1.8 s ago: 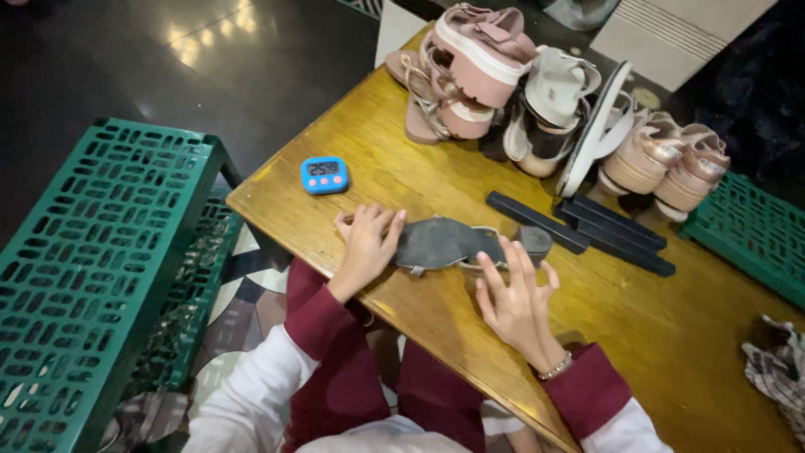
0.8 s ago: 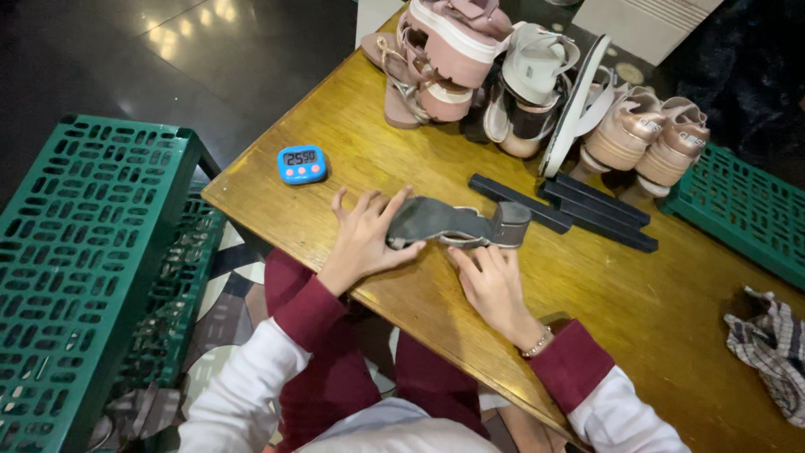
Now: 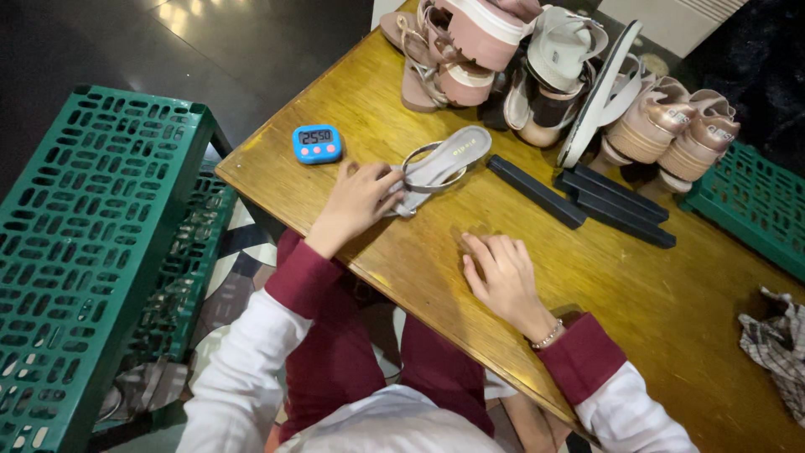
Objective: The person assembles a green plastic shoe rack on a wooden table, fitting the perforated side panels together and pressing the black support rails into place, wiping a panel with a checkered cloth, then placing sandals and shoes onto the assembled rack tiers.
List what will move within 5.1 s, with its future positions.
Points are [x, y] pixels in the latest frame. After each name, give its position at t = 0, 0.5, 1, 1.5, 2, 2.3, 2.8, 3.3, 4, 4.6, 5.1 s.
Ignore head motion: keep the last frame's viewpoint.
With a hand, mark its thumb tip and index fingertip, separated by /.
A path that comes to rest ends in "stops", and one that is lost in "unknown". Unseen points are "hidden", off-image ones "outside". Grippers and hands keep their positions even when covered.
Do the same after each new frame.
grey block-heeled sandal: [435, 167] [435, 183] [404, 188] [411, 193] [403, 190] [403, 192] [314, 196] [29, 286] [32, 301] [56, 348] outside
left hand: [402, 199]/[401, 176] [424, 252]/[415, 234] [403, 237]/[400, 216] [393, 255]/[384, 240] [404, 253]/[390, 233] [401, 257]/[391, 237] [344, 277]/[325, 260] [157, 335]/[128, 324] [122, 351]/[84, 345] [140, 393]/[102, 383] [155, 445]/[140, 447]
right hand: [467, 259]/[466, 236] [444, 227]/[448, 194] [428, 204]/[429, 182] [416, 270]/[423, 231] [420, 264]/[432, 225] [414, 283]/[422, 231] [356, 292]/[368, 252] [190, 339]/[154, 300] [147, 357]/[119, 315] [174, 397]/[148, 357] outside/[145, 422]

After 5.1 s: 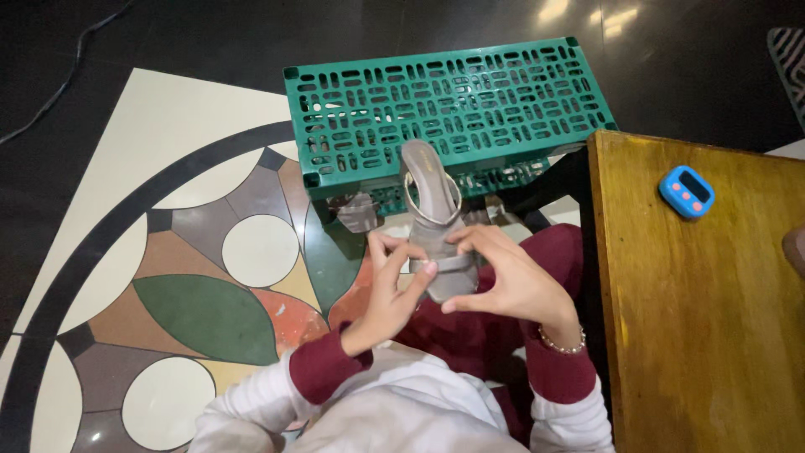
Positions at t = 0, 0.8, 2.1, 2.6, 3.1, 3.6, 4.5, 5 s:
grey block-heeled sandal: [436, 220] [407, 231] [394, 213] [399, 218] [429, 220] [484, 224] hidden hidden
left hand: [430, 270]/[421, 261] [401, 262]/[392, 248] [379, 263]/[382, 228] [399, 250]/[397, 214] [419, 250]/[417, 215] [598, 255]/[625, 219] outside outside
right hand: [446, 312]/[461, 257] [414, 281]/[415, 242] [405, 243]/[402, 213] [402, 247]/[399, 222] [424, 244]/[421, 214] [612, 257]/[632, 210] outside outside

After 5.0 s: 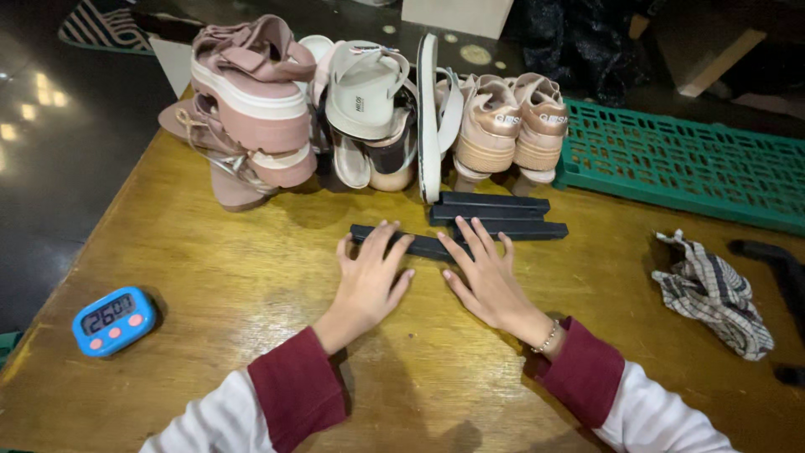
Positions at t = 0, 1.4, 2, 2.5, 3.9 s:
bunch of black support rails: [468, 225] [476, 269] [490, 288] [624, 293] [643, 298]
pink sneaker with rose-gold heel: [540, 122] [540, 122] [540, 122] [540, 122] [552, 185]
left hand: [408, 273]/[409, 238] [417, 279]/[422, 258] [432, 291]/[432, 245] [447, 301]/[449, 265] [497, 278]/[507, 250]
right hand: [448, 275]/[443, 234] [470, 317]/[463, 232] [472, 328]/[468, 241] [592, 319]/[624, 239] [510, 271]/[512, 241]

